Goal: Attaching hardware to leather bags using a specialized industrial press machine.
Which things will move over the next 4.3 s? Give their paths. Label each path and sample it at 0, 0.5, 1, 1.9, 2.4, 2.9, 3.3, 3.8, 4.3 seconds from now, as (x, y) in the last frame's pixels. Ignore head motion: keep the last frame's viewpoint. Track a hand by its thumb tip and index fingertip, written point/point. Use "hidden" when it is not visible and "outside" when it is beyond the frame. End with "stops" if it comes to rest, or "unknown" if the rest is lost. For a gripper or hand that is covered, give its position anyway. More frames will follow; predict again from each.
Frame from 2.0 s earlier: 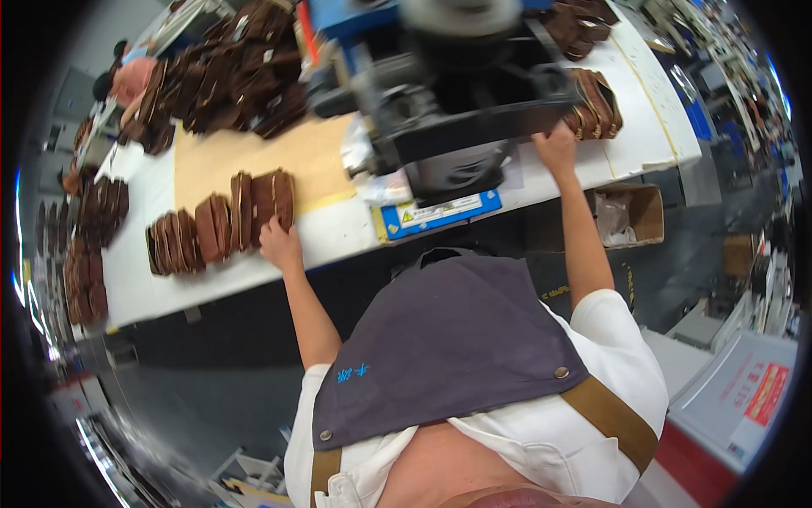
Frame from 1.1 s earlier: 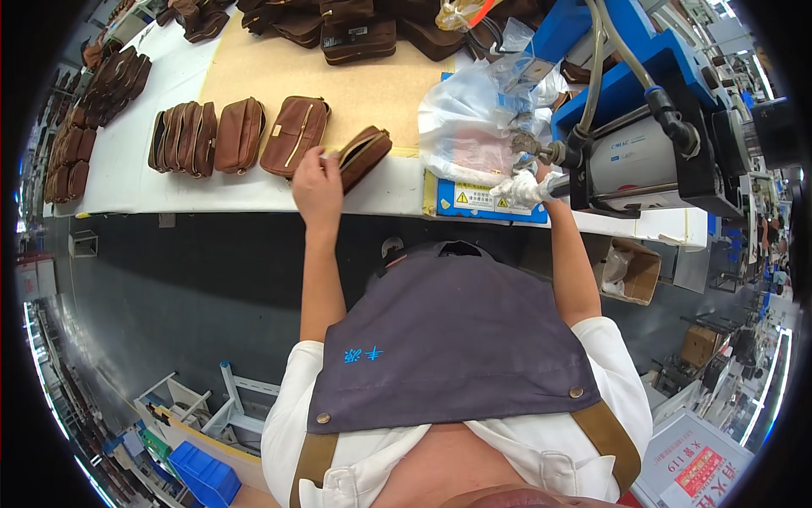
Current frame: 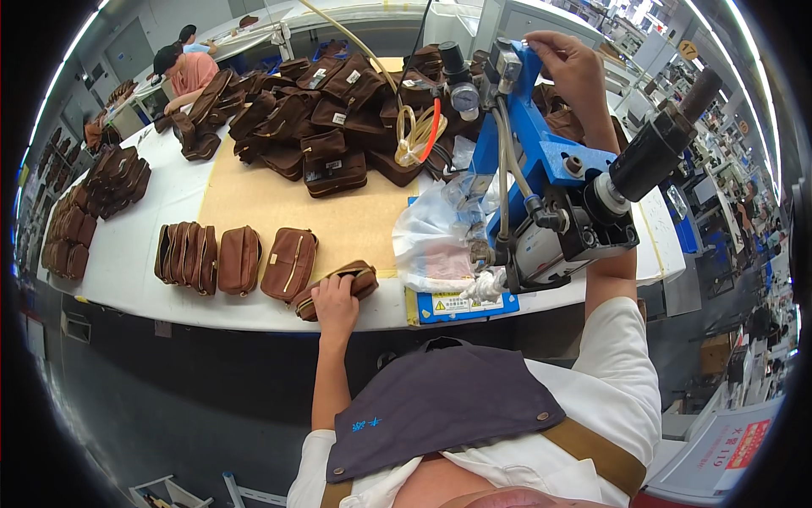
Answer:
brown leather zip pouch: (337, 287) (348, 288) (349, 291) (345, 309) (345, 313) (342, 308) (339, 311) (343, 306) (452, 357)
gold metal ring clasp: hidden hidden hidden hidden (414, 327) (409, 322) (392, 308) (393, 315) (453, 353)
left hand: (348, 296)/(348, 280) (380, 302)/(367, 286) (386, 304)/(368, 293) (395, 309)/(392, 299) (392, 318)/(389, 302) (365, 329)/(349, 282) (381, 323)/(380, 300) (386, 317)/(386, 309) (443, 343)/(445, 338)
right hand: (534, 45)/(530, 36) (545, 48)/(536, 42) (522, 48)/(521, 42) (566, 236)/(568, 221) (420, 328)/(416, 327) (412, 320)/(408, 318) (396, 308)/(394, 306) (392, 310)/(398, 305) (447, 355)/(435, 316)

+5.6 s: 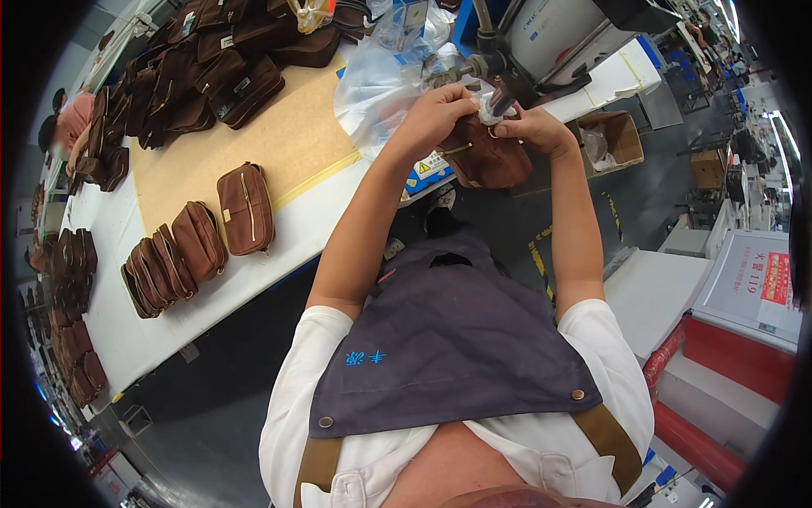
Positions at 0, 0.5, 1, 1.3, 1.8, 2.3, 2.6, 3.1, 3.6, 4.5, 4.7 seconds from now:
brown leather zip pouch: (487, 155) (477, 164) (599, 142) (608, 58) (578, 44) hidden hidden hidden hidden hidden hidden
brown leather zip pouch: (246, 208) (246, 208) (240, 209) (238, 216) (276, 234) (312, 187) (311, 194) (320, 201) (308, 216) (293, 209) (296, 206)
gold metal ring clasp: (492, 128) (568, 116) (618, 111) hidden hidden hidden hidden hidden hidden hidden hidden
left hand: (474, 102)/(473, 111) (467, 106)/(463, 115) (268, 207)/(245, 198) (250, 227)/(240, 219) (245, 254)/(239, 243) (297, 187)/(284, 185) (322, 198)/(312, 180) (335, 205)/(328, 191) (291, 203)/(271, 205) (335, 216)/(333, 195) (340, 209)/(344, 201)
right hand: (493, 130)/(480, 117) (466, 151)/(470, 122) (610, 115)/(616, 108) (616, 61)/(629, 61) (585, 68)/(593, 57) (450, 119)/(448, 113) (394, 146)/(388, 145) (403, 133)/(398, 130) outside outside unknown

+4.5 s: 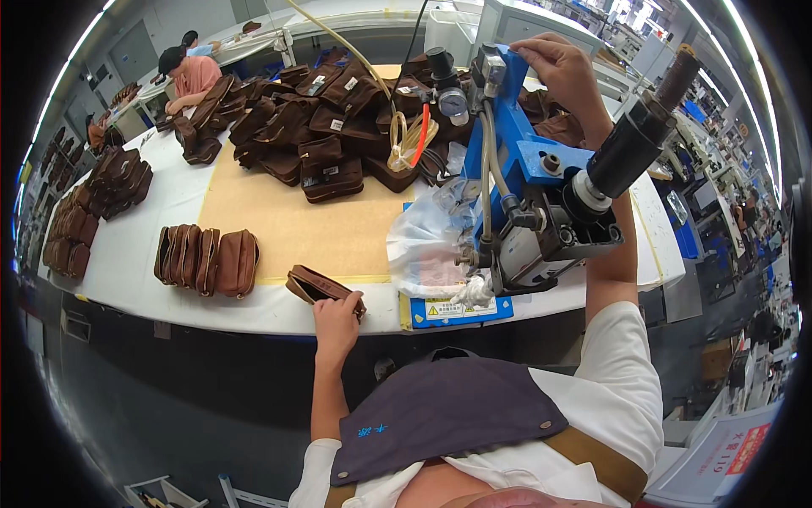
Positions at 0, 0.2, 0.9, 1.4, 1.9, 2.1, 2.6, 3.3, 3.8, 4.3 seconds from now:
gold metal ring clasp: hidden hidden hidden hidden hidden hidden hidden (502, 334) (382, 304) (375, 308)
right hand: (523, 51)/(516, 46) (539, 49)/(529, 39) (515, 46)/(513, 41) (518, 46)/(511, 41) (527, 43)/(517, 37) (519, 49)/(514, 43) (527, 41)/(521, 38) (501, 327)/(499, 321) (380, 308)/(381, 296) (377, 307)/(380, 297)

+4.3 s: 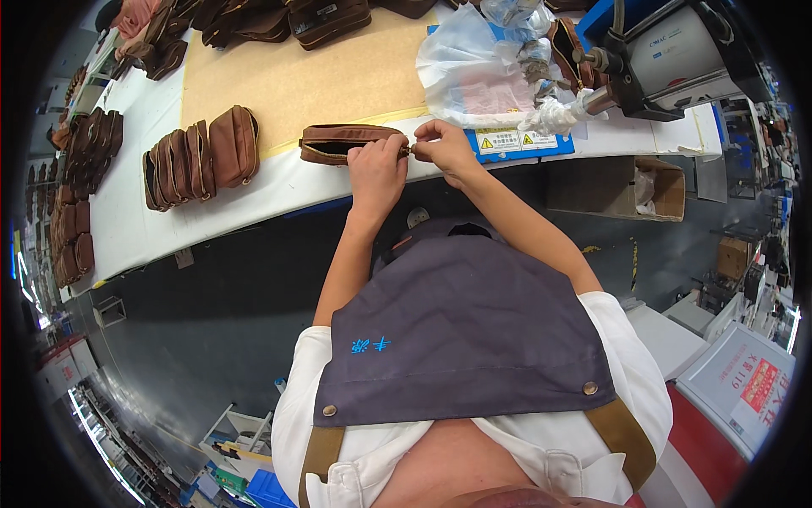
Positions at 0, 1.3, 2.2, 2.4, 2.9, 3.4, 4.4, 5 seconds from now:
brown leather zip pouch: (351, 145) (559, 168) (554, 154) (551, 153) (592, 202) (703, 140) (664, 91) hidden
row of brown leather pouches: hidden (690, 106) (690, 106) (690, 106) (690, 106) (690, 106) (674, 81) (704, 119)
gold metal ring clasp: (412, 150) (557, 155) (565, 131) (562, 129) (598, 218) (685, 155) hidden hidden
left hand: (405, 158)/(404, 143) (554, 134)/(547, 130) (556, 102)/(554, 107) (552, 100)/(551, 106) (504, 153)/(496, 153) (572, 85)/(568, 72) (585, 62)/(559, 30) (626, 102)/(601, 66)
right hand: (414, 148)/(416, 137) (558, 161)/(558, 134) (566, 136)/(556, 111) (563, 134)/(551, 109) (611, 164)/(599, 181) (700, 143)/(697, 136) (661, 80)/(652, 83) (665, 113)/(657, 107)

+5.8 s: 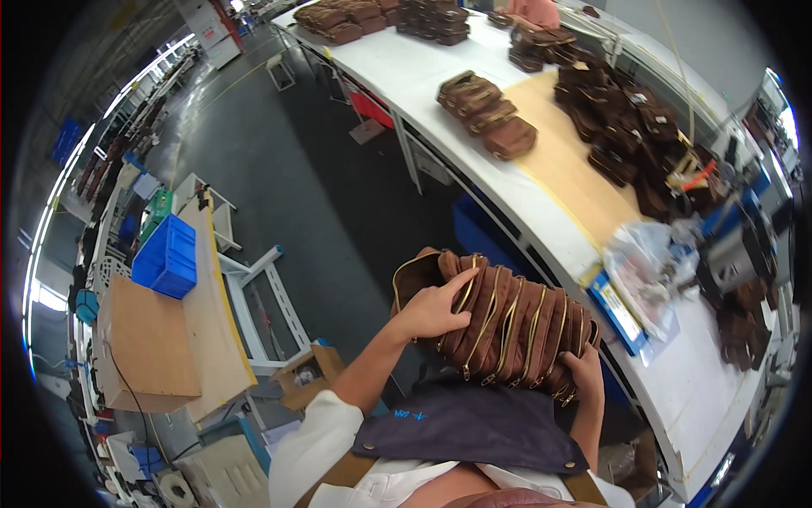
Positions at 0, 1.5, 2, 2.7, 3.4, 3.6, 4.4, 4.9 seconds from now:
row of brown leather pouches: (501, 324) (315, 89) (340, 55) (378, 33) (381, 38) (382, 38) (374, 35) (374, 35)
small bunch of brown pouches: hidden hidden hidden hidden hidden hidden (407, 62) (360, 64)
brown leather zip pouch: hidden hidden hidden hidden hidden hidden (394, 43) (344, 43)
left hand: (467, 319)/(475, 271) (292, 98)/(298, 90) (323, 54)/(332, 49) (373, 34)/(384, 30) (379, 37)/(380, 34) (383, 43)/(381, 41) (389, 48)/(389, 45) (339, 46)/(340, 44)
right hand: (565, 356)/(566, 339) (347, 95)/(360, 97) (365, 65)/(377, 68) (394, 47)/(405, 52) (394, 50)/(405, 56) (396, 49)/(407, 55) (401, 55)/(411, 61) (356, 58)/(364, 63)

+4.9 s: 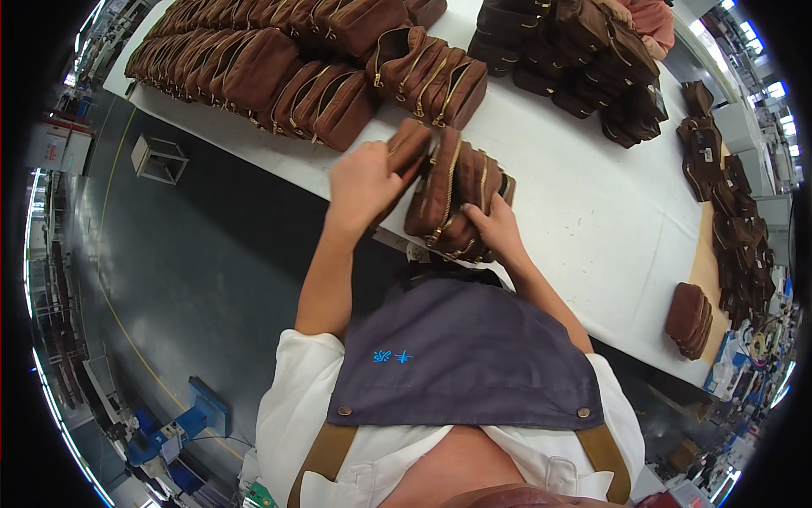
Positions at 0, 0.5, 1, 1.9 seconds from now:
small bunch of brown pouches: (459, 197) (391, 144) (386, 143) (381, 147)
brown leather zip pouch: (400, 159) (315, 126) (312, 127) (281, 74)
left hand: (390, 174)/(382, 161) (304, 151)/(295, 144) (296, 152)/(288, 146) (258, 80)/(242, 69)
right hand: (468, 204)/(477, 199) (387, 151)/(412, 131) (378, 190)/(399, 148) (511, 243)/(523, 226)

